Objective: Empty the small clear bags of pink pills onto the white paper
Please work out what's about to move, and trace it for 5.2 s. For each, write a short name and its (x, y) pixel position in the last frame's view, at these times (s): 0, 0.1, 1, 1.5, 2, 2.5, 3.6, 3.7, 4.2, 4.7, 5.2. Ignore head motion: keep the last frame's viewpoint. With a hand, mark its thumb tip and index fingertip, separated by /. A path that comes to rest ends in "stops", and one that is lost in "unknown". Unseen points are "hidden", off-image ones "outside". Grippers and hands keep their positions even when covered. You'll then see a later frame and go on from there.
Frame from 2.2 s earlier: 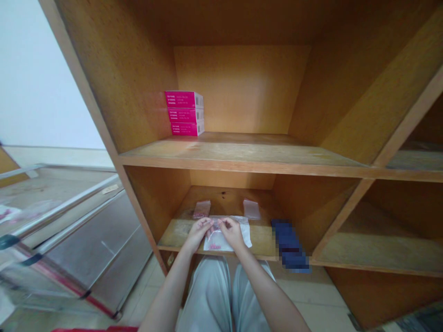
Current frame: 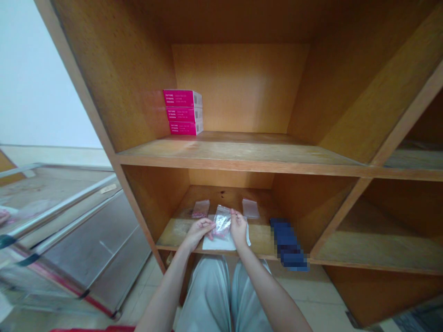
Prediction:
small clear zip bag with pink pills: (221, 222) (221, 222) (220, 222) (219, 220) (220, 217) (216, 218) (200, 204) (201, 204) stops
left hand: (214, 225)/(213, 227) (214, 224)/(213, 227) (213, 222)/(212, 225) (211, 222)/(206, 221) (214, 225)/(207, 220) (219, 233)/(212, 224) (201, 208)/(199, 206) (202, 208)/(200, 206) (208, 212)/(200, 205) (208, 212)/(200, 205) (209, 213)/(203, 204)

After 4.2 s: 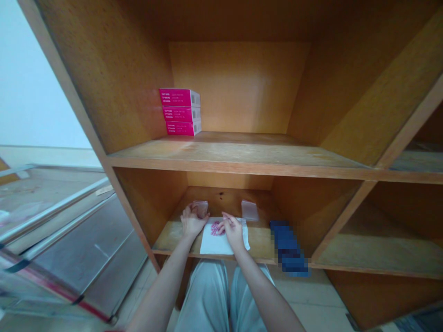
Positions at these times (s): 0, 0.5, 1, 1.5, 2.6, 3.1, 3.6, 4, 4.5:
right hand: (224, 217)/(222, 214) (224, 218)/(222, 215) (225, 218)/(222, 215) (243, 209)/(251, 199) (243, 212)/(255, 205) (245, 213)/(251, 206) (248, 214)/(248, 211) (251, 213)/(251, 208) (250, 210)/(250, 202)

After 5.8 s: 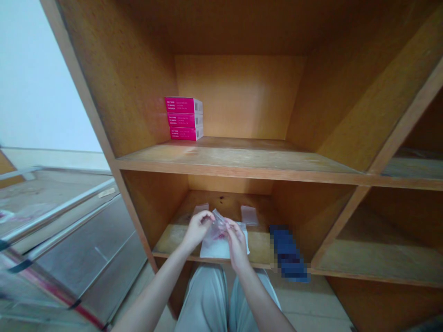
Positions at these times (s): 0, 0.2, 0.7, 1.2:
right hand: (228, 226)/(225, 221) (223, 224)/(220, 225) (219, 225)/(215, 228) (218, 225)/(216, 230)

